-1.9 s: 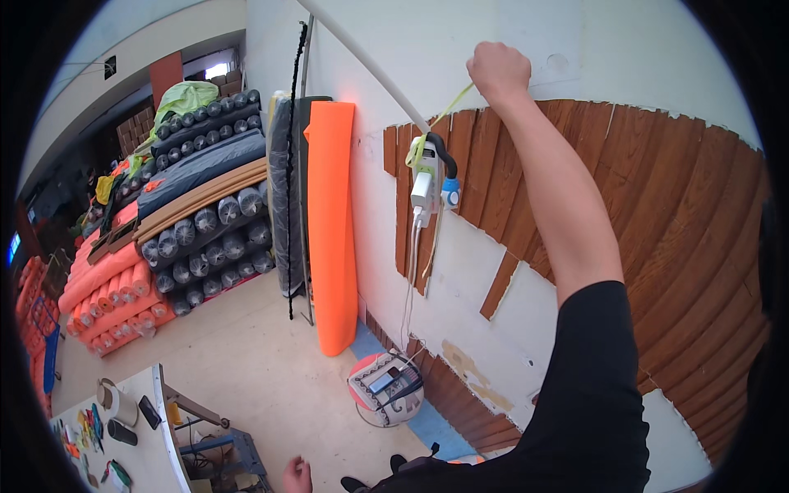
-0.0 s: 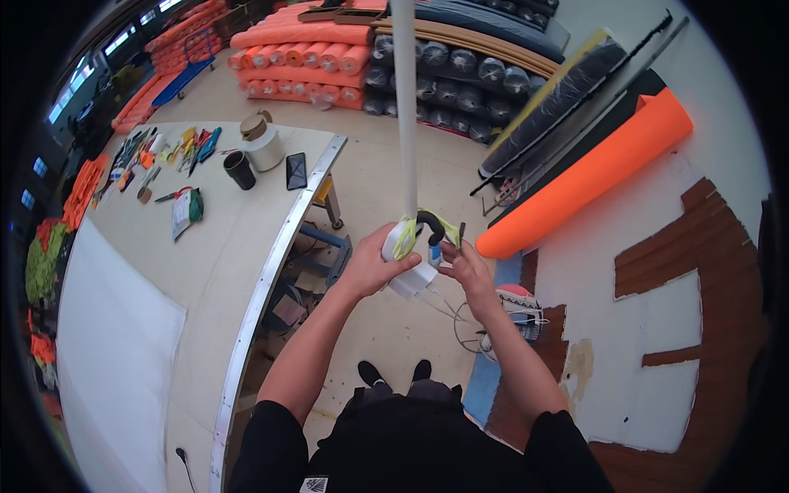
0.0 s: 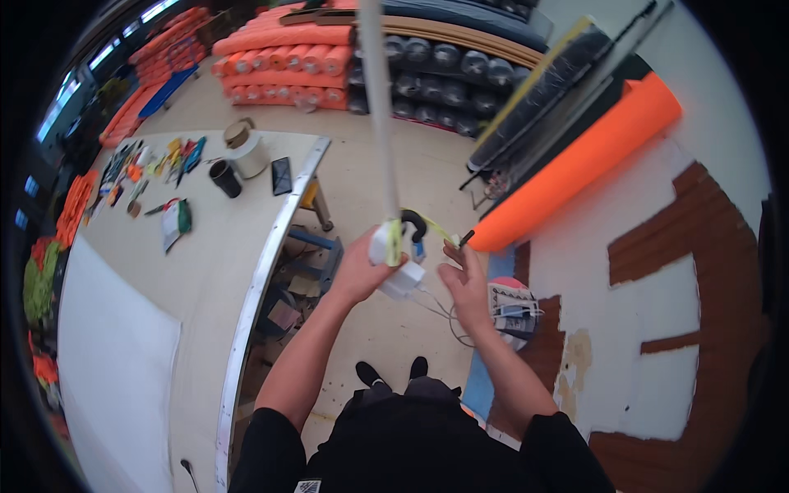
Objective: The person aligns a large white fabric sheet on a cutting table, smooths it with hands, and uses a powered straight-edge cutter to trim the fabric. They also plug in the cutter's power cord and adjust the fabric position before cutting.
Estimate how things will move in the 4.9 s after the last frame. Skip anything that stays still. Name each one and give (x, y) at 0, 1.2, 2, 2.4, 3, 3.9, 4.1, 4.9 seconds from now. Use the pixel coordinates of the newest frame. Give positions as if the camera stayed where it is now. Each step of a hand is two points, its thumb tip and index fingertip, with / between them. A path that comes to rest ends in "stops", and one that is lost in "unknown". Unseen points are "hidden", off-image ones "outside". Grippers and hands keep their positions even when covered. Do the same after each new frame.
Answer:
white power strip with colored sockets: (390, 253) hidden hidden hidden (427, 239) (420, 225) (407, 210) (388, 202)
large white charger with cable: (408, 275) hidden hidden hidden hidden (569, 203) (604, 198) (606, 195)
small white charger with cable: (396, 288) hidden hidden hidden hidden (556, 218) (556, 216) (558, 208)
left hand: (398, 257)/(390, 236) (412, 196)/(394, 185) (434, 193)/(420, 189) (423, 198)/(408, 190) (435, 199)/(419, 191) (427, 203)/(407, 199) (416, 211)/(397, 203) (402, 201)/(379, 190)
right hand: (436, 265)/(442, 243) (508, 307)/(513, 327) (504, 312)/(516, 318) (505, 312)/(521, 318) (514, 251)/(521, 238) (508, 241)/(508, 213) (475, 243)/(471, 215) (461, 240)/(462, 225)

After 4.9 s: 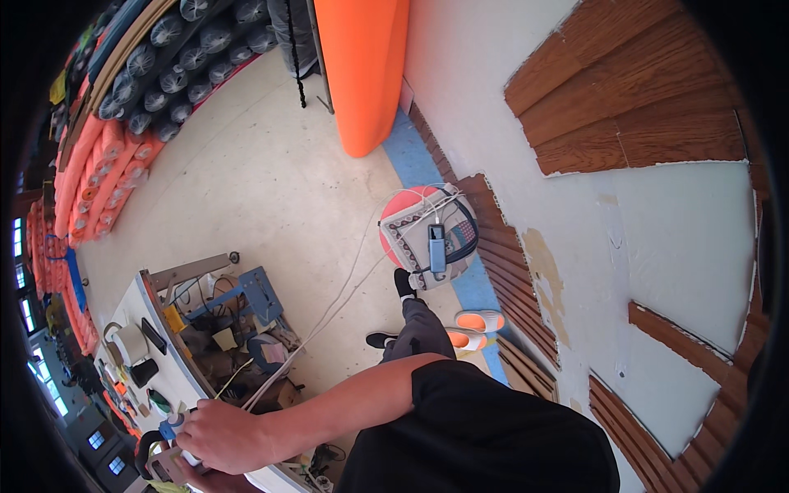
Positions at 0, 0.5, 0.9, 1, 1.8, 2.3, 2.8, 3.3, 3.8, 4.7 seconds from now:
white power strip with colored sockets: (173, 463) (197, 450) (194, 453) (190, 451) (182, 433) (175, 428) (160, 446) (174, 439) (168, 413) (163, 428)
large white charger with cable: (191, 458) (203, 440) (195, 435) (194, 435) (187, 423) (189, 415) (190, 426) (193, 441) (228, 405) (300, 325)
small white charger with cable: (209, 432) (200, 439) (192, 454) (197, 454) (206, 431) hidden hidden hidden (183, 425) (270, 349)
left hand: (173, 458)/(163, 433) (176, 456)/(166, 432) (171, 450)/(163, 431) (168, 451)/(160, 430) (162, 442)/(152, 419) (159, 432)/(146, 408) (156, 436)/(158, 409) (167, 427)/(162, 392) (154, 412)/(150, 385) (173, 427)/(160, 414)
right hand: (213, 461)/(201, 443) (203, 417)/(196, 393) (221, 348)/(213, 322) (243, 393)/(231, 375) (304, 390)/(307, 383) (242, 438)/(212, 401) (206, 446)/(201, 428) (224, 447)/(214, 431) (236, 419)/(206, 395) (301, 349)/(292, 319)

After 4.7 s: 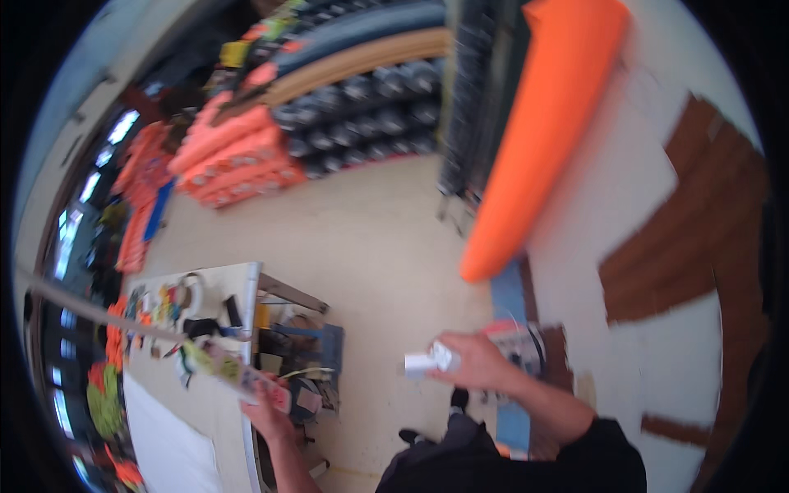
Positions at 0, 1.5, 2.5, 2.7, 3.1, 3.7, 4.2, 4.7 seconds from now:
white power strip with colored sockets: (237, 373) (218, 391) (223, 440) (221, 459) outside outside outside hidden
large white charger with cable: (444, 357) (524, 370) (524, 370) hidden hidden hidden hidden hidden
small white charger with cable: (417, 362) (531, 393) (492, 409) hidden hidden hidden hidden hidden
left hand: (255, 379)/(238, 363) (229, 393)/(222, 380) (224, 458)/(226, 445) (217, 479)/(219, 472) outside outside outside unknown
right hand: (433, 374)/(437, 353) (533, 386)/(527, 391) (401, 406)/(399, 394) (267, 487)/(248, 457) outside outside outside unknown

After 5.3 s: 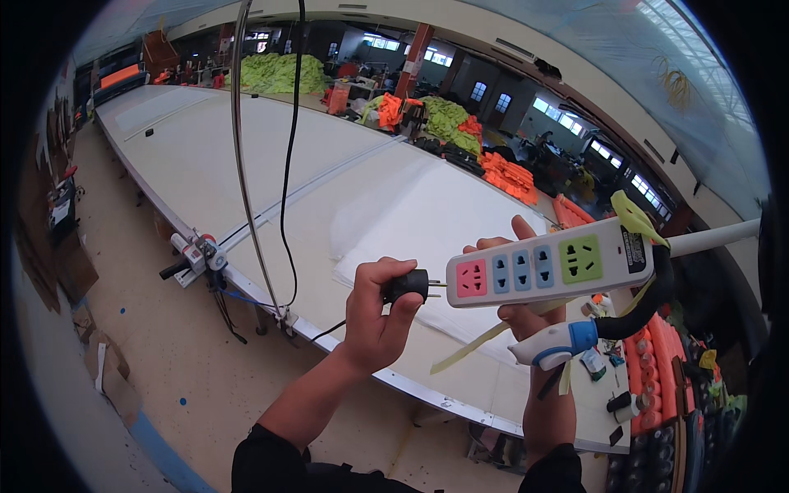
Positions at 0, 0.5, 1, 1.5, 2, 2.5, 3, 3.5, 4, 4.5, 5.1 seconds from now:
white power strip with colored sockets: (549, 265) (539, 234) (566, 248) (565, 257) (586, 319) (557, 399) (543, 357) stops
black plug with power cord: (409, 286) (436, 227) (483, 260) (490, 268) (538, 319) (483, 386) (453, 337) (453, 337) hidden hidden hidden
left hand: (416, 302)/(405, 266) (450, 248)/(436, 211) (499, 293)/(481, 246) (501, 305)/(502, 255) (367, 408)/(371, 378) (167, 446)/(165, 451) (154, 342)/(157, 344) (125, 343)/(125, 348) (134, 250)/(133, 253) (139, 275)/(140, 279) (155, 242)/(155, 247)
right hand: (494, 313)/(515, 219) (483, 274)/(522, 200) (502, 290)/(532, 227) (521, 296)/(536, 253) (598, 339)/(601, 294) (603, 414)/(592, 388) (388, 451)/(387, 457) (197, 297)/(201, 305) (212, 280)/(215, 296) (208, 283)/(211, 292) (207, 281)/(212, 289)

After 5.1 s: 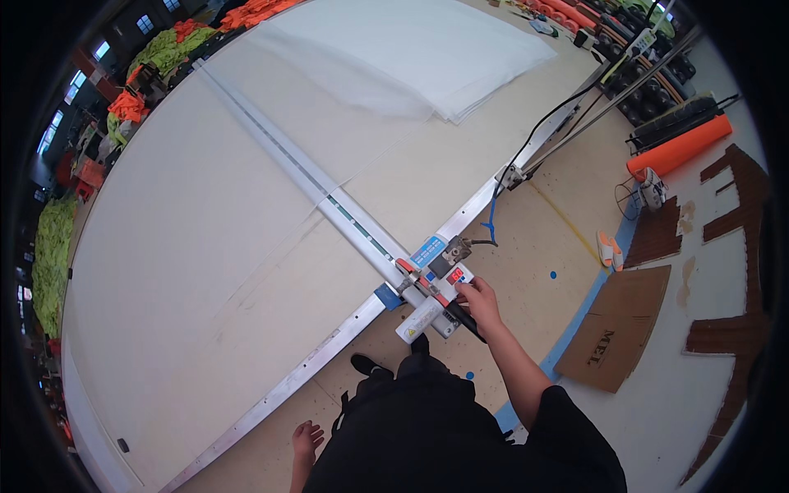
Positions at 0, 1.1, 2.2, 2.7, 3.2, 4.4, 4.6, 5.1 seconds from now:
powered fabric cutter with black handle: (433, 283) (433, 283) (435, 285) (443, 280) (443, 285) (352, 188) (212, 100) (149, 77)
left hand: (309, 423)/(312, 423) (320, 428)/(321, 428) (324, 356)/(320, 345) (309, 258)/(290, 242) (319, 248)/(299, 231) (327, 250)/(311, 233) stops
right hand: (458, 285)/(458, 283) (457, 286)/(454, 281) (473, 310)/(472, 321) (482, 312)/(479, 320) (479, 321)/(477, 328) (382, 210)/(390, 224) (260, 131)/(267, 124) (328, 192)/(331, 185)

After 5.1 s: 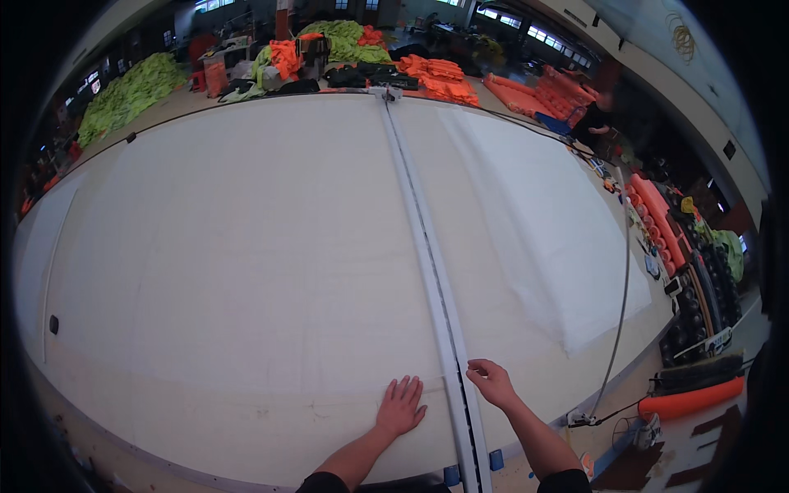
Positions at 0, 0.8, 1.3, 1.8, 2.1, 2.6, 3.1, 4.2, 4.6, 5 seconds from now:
powered fabric cutter with black handle: (388, 94) (428, 186) (477, 387) (494, 483) (499, 488) outside (516, 492) (491, 487) (491, 487) hidden
long aluminium guide rail: (428, 246) (428, 246) (428, 246) (453, 313) (457, 322) (471, 328) (495, 314) (421, 272) stops
large sheer white fabric sheet: (555, 222) (555, 222) (555, 222) (555, 222) (555, 222) (555, 222) (565, 258) (416, 253) (243, 282) (128, 310)
left hand: (425, 407)/(421, 383) (422, 406)/(418, 381) (420, 405)/(418, 380) (432, 390)/(431, 366) (436, 387)/(434, 367) (441, 387)/(436, 373) (476, 350)/(474, 342) (251, 374)/(247, 365) (189, 402)/(183, 393) (107, 385)/(106, 377)
right hand: (469, 373)/(470, 363) (483, 374)/(488, 366) (466, 430)/(475, 435) outside outside outside outside outside outside (133, 376)/(135, 373)

